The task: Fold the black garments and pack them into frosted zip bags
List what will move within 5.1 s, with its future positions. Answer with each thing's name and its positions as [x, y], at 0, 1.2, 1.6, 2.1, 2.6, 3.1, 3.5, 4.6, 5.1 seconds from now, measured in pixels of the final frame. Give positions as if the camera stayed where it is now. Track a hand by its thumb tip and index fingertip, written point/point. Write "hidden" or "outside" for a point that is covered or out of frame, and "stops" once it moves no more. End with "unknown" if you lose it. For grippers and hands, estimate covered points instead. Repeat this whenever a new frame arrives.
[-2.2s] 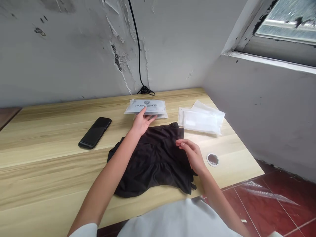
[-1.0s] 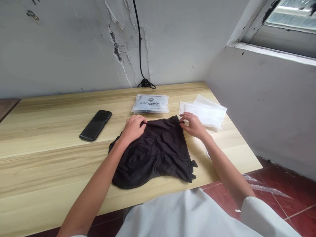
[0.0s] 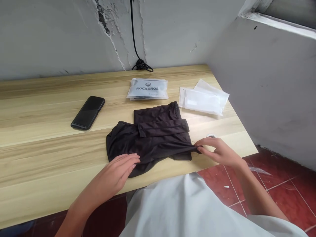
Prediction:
black fabric balaclava: [154, 145] [149, 140] [163, 131] [161, 134] [167, 128] [166, 127] [156, 129] [138, 132] [152, 142]
frosted zip bag: [203, 102] [203, 102] [203, 102] [203, 102] [203, 102] [203, 102] [205, 101] [179, 137] [179, 134]
left hand: [132, 169]/[142, 164] [117, 137]/[117, 140] [167, 129]/[168, 131] [147, 137]/[140, 141] [161, 136]/[159, 132] [167, 133]/[165, 119] [147, 129]/[137, 134] [136, 127]/[138, 119] [154, 139]/[152, 130]
right hand: [200, 148]/[196, 152] [165, 138]/[163, 124] [169, 134]/[166, 123] [188, 118]/[186, 114] [187, 118]/[185, 116] [185, 119]/[182, 117] [187, 110]/[180, 102] [169, 133]/[172, 137] [171, 135]/[171, 137]

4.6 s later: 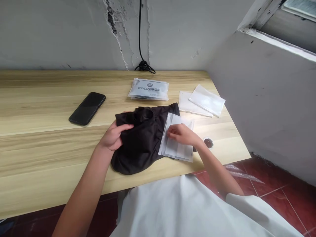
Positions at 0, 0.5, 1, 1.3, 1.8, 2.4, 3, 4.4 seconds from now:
black fabric balaclava: [138, 130] [151, 140] [156, 144] [162, 144] [161, 133] [165, 124] [167, 129] [165, 147]
frosted zip bag: [177, 138] [178, 135] [171, 131] [171, 125] [171, 125] [168, 121] [168, 128] [166, 147]
left hand: [137, 125]/[139, 117] [153, 138]/[151, 129] [156, 138]/[157, 137] [162, 140]/[163, 139] [160, 124]/[166, 124] [161, 114]/[170, 118] [175, 130]/[173, 123] [163, 120]/[163, 120]
right hand: [168, 134]/[170, 138] [169, 136]/[169, 137] [169, 134]/[166, 135] [166, 137]/[162, 138] [184, 126]/[186, 114] [175, 141]/[171, 129] [172, 133]/[171, 126] [158, 123]/[159, 123]

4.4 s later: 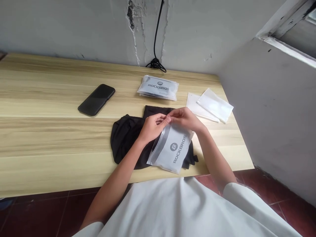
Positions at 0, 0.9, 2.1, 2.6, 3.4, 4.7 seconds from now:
black fabric balaclava: [170, 146] [187, 129] [176, 128] hidden hidden hidden
black fabric balaclava: [133, 137] [133, 137] [133, 137] [133, 137] [133, 137] [160, 136]
frosted zip bag: [171, 147] [188, 129] [177, 127] [160, 83] [157, 89] [163, 87]
left hand: [171, 120]/[170, 119] [171, 134]/[167, 137] [171, 131]/[165, 121] [150, 80]/[144, 66] [170, 89]/[168, 83] [149, 115]/[151, 117]
right hand: [166, 121]/[166, 122] [193, 101]/[195, 101] [181, 112]/[181, 106] [187, 109]/[185, 110] [180, 115]/[181, 107] [190, 120]/[187, 118]

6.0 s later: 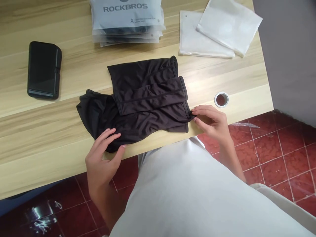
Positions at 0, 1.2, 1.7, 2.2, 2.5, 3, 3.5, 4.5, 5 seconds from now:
black fabric balaclava: [146, 112] [150, 105] [138, 109] [135, 107] [144, 98] [150, 102] [152, 98] [144, 100] [151, 96]
left hand: [124, 143]/[122, 135] [138, 110]/[140, 106] [97, 117]/[91, 114] [106, 103]/[96, 106] [166, 102]/[167, 93] [140, 112]/[143, 101] [151, 108]/[154, 98] [121, 101]/[110, 94] [164, 112]/[167, 97]
right hand: [195, 118]/[191, 115] [174, 93]/[168, 88] [170, 94]/[166, 89] [170, 94]/[167, 91] [171, 94]/[166, 91] [170, 94]/[166, 92] [170, 94]/[166, 92] [173, 89]/[170, 82] [174, 87]/[170, 84]

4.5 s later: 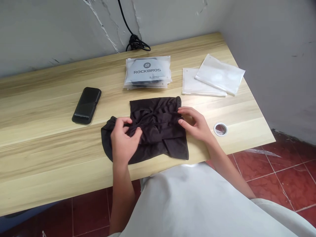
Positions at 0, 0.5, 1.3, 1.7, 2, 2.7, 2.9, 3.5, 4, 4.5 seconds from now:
black fabric balaclava: [156, 125] [162, 122] [162, 125] [165, 123] [165, 123] [165, 126] [173, 126] [174, 122] [173, 115] [165, 120]
frosted zip bag: [197, 84] [197, 84] [197, 84] [197, 84] [190, 88] [178, 105] [176, 104] [181, 106] [180, 102] [167, 117]
left hand: [139, 128]/[132, 124] [172, 138]/[175, 126] [151, 126]/[147, 127] [157, 127]/[151, 125] [163, 128]/[156, 118] [164, 127]/[157, 116] [171, 127]/[166, 115] [172, 123]/[173, 119] [174, 116]/[173, 108] [165, 113]/[168, 109]
right hand: [179, 120]/[177, 115] [180, 119]/[177, 116] [180, 118]/[177, 116] [192, 96]/[191, 86] [189, 97]/[187, 98] [175, 113]/[172, 112] [175, 119]/[170, 115] [177, 121]/[173, 119] [202, 99]/[205, 87] [175, 127]/[173, 120]

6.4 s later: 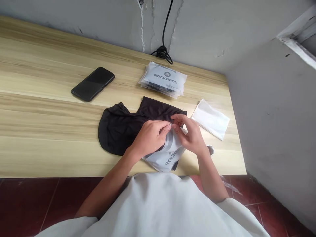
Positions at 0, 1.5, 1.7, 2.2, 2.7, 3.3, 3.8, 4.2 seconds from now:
black fabric balaclava: [165, 150] [169, 129] [170, 130] [174, 122] hidden hidden hidden hidden
frosted zip bag: [167, 151] [170, 129] [171, 130] [174, 122] [169, 74] [167, 75] [162, 80] [166, 74]
left hand: [171, 126]/[172, 133] [173, 135]/[171, 119] [166, 130]/[162, 115] [165, 129]/[158, 118] [153, 76]/[143, 65] [177, 70]/[175, 58] [176, 81]/[173, 73] [173, 103]/[174, 97]
right hand: [175, 126]/[171, 126] [171, 125]/[171, 114] [184, 122]/[180, 116] [194, 129]/[191, 125] [193, 128]/[189, 128] [190, 129]/[186, 128] [198, 126]/[196, 123] [198, 126]/[195, 124]

